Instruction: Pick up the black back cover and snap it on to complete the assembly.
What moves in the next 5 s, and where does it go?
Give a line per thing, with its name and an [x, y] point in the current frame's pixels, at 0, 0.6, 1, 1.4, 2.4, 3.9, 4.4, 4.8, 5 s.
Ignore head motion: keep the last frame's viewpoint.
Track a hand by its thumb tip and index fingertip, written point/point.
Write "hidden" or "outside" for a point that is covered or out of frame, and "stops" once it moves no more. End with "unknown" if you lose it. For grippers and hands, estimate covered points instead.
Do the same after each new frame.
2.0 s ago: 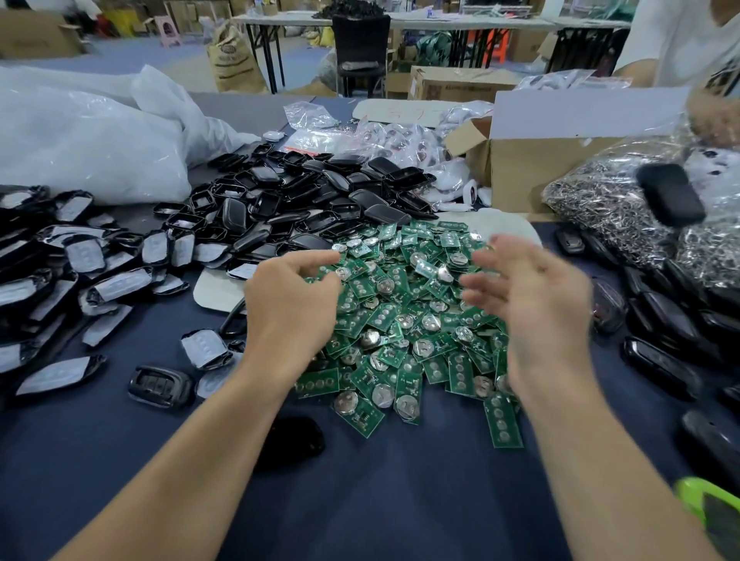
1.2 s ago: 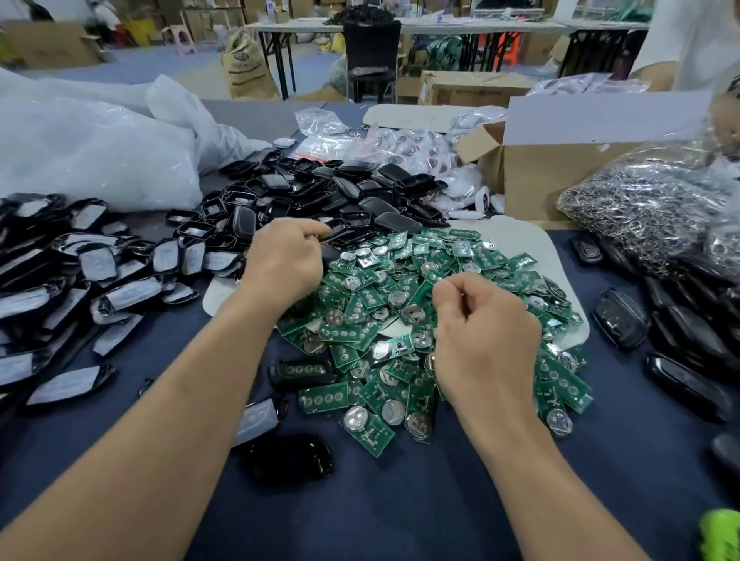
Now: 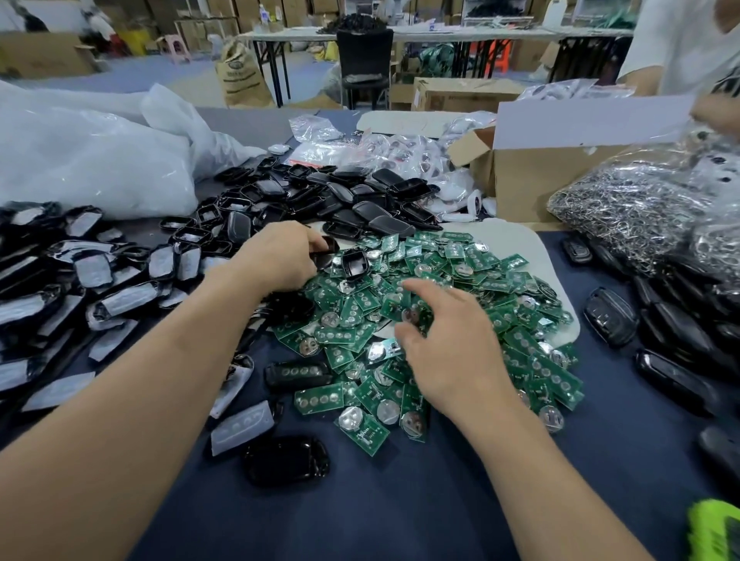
black key fob housing: [327, 245] [362, 244] [369, 291] [392, 323] [378, 346] [398, 293] [397, 270] [401, 285] [397, 295]
green circuit board: [414, 307] [411, 295] [427, 315] [416, 301] [437, 278] [442, 276] [412, 287] [429, 285] [411, 305]
left hand: [311, 265]/[328, 249] [363, 254]/[366, 255] [367, 289]/[365, 302] [386, 344]/[392, 338] [381, 299]/[392, 309] [370, 306]/[391, 273] [385, 299]/[399, 274] [372, 294]/[386, 285] [378, 299]/[395, 292]
right hand: [397, 318]/[395, 285] [421, 305]/[415, 287] [427, 307]/[435, 299] [411, 318]/[422, 303] [440, 290]/[446, 289] [452, 279]/[464, 276] [415, 298]/[418, 296] [440, 289]/[438, 280] [423, 293]/[407, 277]

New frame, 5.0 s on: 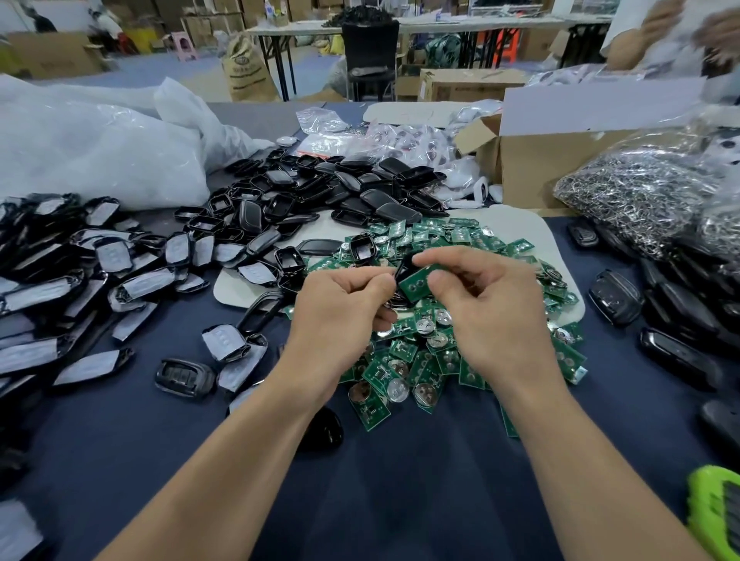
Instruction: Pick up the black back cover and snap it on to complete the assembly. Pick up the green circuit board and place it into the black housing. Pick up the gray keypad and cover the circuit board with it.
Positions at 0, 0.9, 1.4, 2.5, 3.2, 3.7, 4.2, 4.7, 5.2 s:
black key fob housing: [405, 275] [409, 290] [408, 291] [410, 275] [224, 224] [196, 216] [352, 265] [352, 263] [357, 272]
green circuit board: [419, 283] [419, 289] [408, 283] [411, 278] [223, 220] [194, 214] [353, 262] stops
black cover with gray keypad: [225, 342] [225, 342] [225, 342] [225, 342] hidden hidden [398, 289] [399, 302] [406, 291]
left hand: [386, 279]/[403, 272] [398, 284]/[419, 280] [407, 302]/[408, 285] [409, 298]/[419, 285] [239, 235]/[227, 225] [212, 230]/[198, 225] [348, 278]/[347, 268] [352, 275]/[362, 267] [381, 279]/[377, 271]
right hand: [430, 272]/[414, 256] [428, 278]/[419, 262] [418, 281]/[418, 261] [411, 287]/[412, 281] [290, 333]/[274, 344] [229, 334]/[233, 327] [409, 300]/[401, 295] [412, 306]/[403, 291] [417, 301]/[407, 284]

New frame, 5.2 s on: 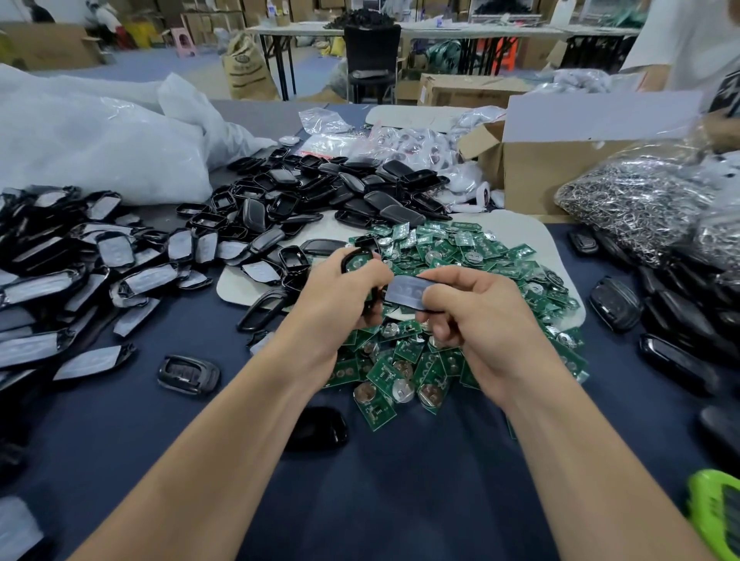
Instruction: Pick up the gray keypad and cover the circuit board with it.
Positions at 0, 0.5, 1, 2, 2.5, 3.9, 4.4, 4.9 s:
black key fob housing: [364, 273] [361, 264] [345, 277] [359, 275] [353, 270] [372, 276] [362, 275] [346, 285]
green circuit board: [361, 264] [361, 264] [343, 277] [358, 271] [353, 271] [372, 278] [362, 276] [354, 274]
black cover with gray keypad: [413, 293] [418, 307] [411, 285] [403, 272] [394, 260] [424, 285] [401, 299] [396, 284]
left hand: [388, 280]/[383, 272] [391, 297]/[398, 273] [364, 255]/[373, 255] [400, 295]/[410, 278] [390, 277]/[392, 272] [415, 276]/[412, 262] [403, 289]/[384, 306] [392, 273]/[390, 300]
right hand: [423, 303]/[413, 286] [417, 280]/[382, 313] [417, 277]/[384, 272] [415, 278]/[411, 263] [398, 276]/[396, 276] [426, 286]/[406, 276] [401, 306]/[382, 279] [409, 304]/[381, 273]

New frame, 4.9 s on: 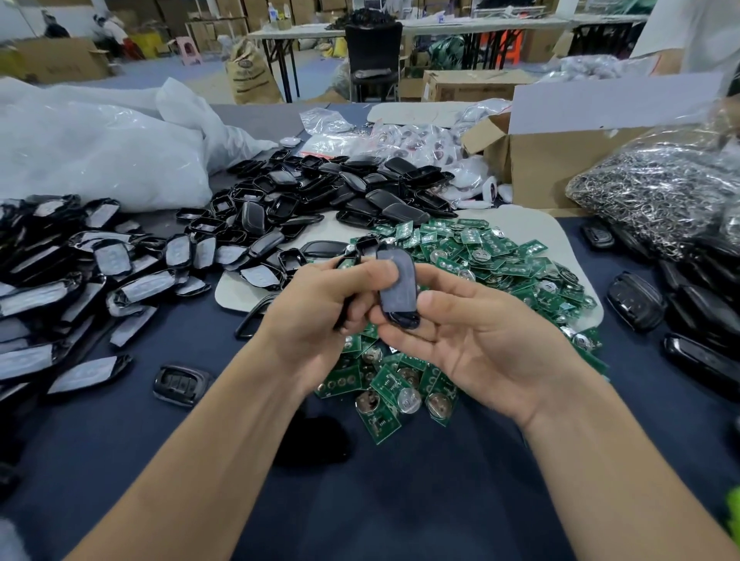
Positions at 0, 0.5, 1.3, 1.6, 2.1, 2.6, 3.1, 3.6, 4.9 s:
black key fob housing: [346, 289] [344, 278] [370, 267] [362, 262] [382, 283] [380, 275] [382, 276] [409, 276] [403, 289]
green circuit board: [354, 277] [345, 275] [371, 267] [363, 258] [384, 283] [381, 273] [383, 275] hidden hidden
black cover with gray keypad: [398, 287] [419, 269] [425, 266] [423, 271] [416, 277] [411, 280] [414, 280] [415, 276] [409, 289]
left hand: [393, 275]/[394, 303] [343, 218]/[390, 243] [372, 289]/[357, 262] [363, 273]/[367, 270] [383, 269]/[385, 266] [372, 269]/[372, 260] [378, 273]/[374, 260] [400, 293]/[403, 272] [407, 307]/[409, 266]
right hand: [412, 308]/[382, 275] [423, 294]/[399, 253] [422, 293]/[416, 251] [421, 295]/[412, 257] [413, 298]/[403, 263] [411, 304]/[398, 264] [415, 303]/[405, 265] [402, 309]/[414, 279] [395, 332]/[397, 290]

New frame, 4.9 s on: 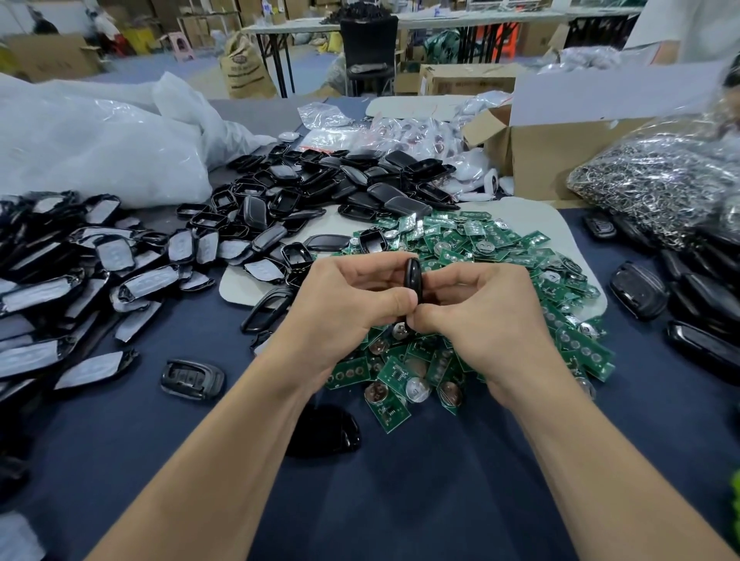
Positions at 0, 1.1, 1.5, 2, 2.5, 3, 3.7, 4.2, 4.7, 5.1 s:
black key fob housing: [410, 280] [407, 288] [405, 293] [418, 281] [420, 282] [421, 271] [423, 271] [409, 267] [402, 272] [400, 280]
black cover with gray keypad: [416, 280] [409, 288] [407, 292] [420, 280] [422, 280] [424, 271] [424, 269] [410, 266] [403, 271] [401, 280]
left hand: [414, 298]/[415, 257] [390, 259]/[403, 255] [389, 265]/[404, 259] [404, 273]/[414, 261] [407, 271]/[417, 261] [410, 273]/[418, 253] [413, 279]/[422, 259] [410, 274]/[411, 253] [414, 277]/[421, 268] [409, 287]/[411, 286]
right hand: [403, 323]/[404, 282] [396, 306]/[386, 258] [399, 308]/[405, 279] [408, 299]/[413, 267] [408, 290]/[417, 267] [420, 271]/[426, 257] [421, 284]/[421, 257] [420, 275]/[432, 261] [420, 275]/[423, 271] [418, 286]/[423, 286]

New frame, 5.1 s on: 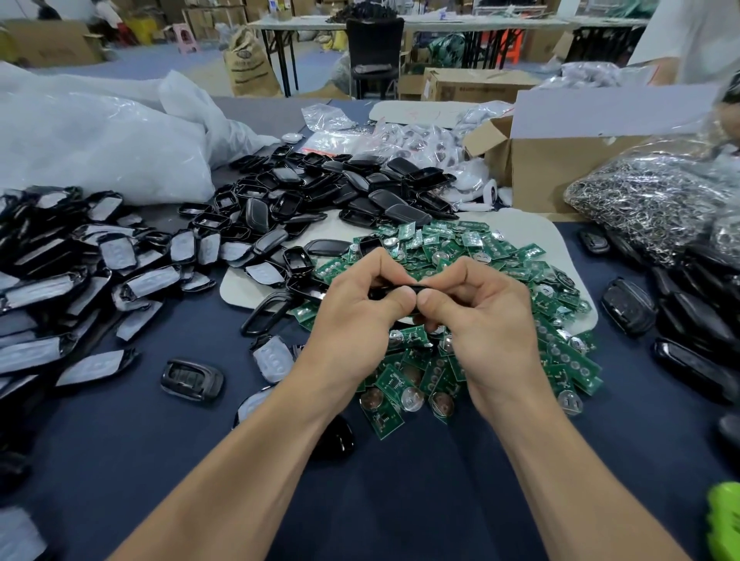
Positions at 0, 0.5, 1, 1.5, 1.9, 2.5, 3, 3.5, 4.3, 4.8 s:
black key fob housing: [399, 290] [407, 274] [425, 270] [435, 277] [424, 274] [412, 277] [425, 279] [419, 285] [494, 252] hidden
black cover with gray keypad: [400, 290] [408, 274] [427, 270] [436, 277] [425, 274] [413, 277] [428, 279] [420, 284] [494, 252] hidden
left hand: [407, 297]/[409, 297] [405, 282]/[408, 257] [419, 289]/[429, 264] [422, 293]/[436, 275] [415, 288]/[426, 272] [402, 269]/[417, 258] [407, 274]/[420, 269] [407, 297]/[417, 267] [431, 294]/[419, 265] [328, 253]/[331, 241]
right hand: [416, 297]/[421, 298] [420, 285]/[427, 277] [406, 302]/[398, 277] [411, 313]/[400, 278] [404, 308]/[397, 282] [392, 309]/[390, 283] [408, 305]/[423, 295] [424, 301]/[425, 283] [482, 279]/[486, 261] [387, 316]/[392, 267]

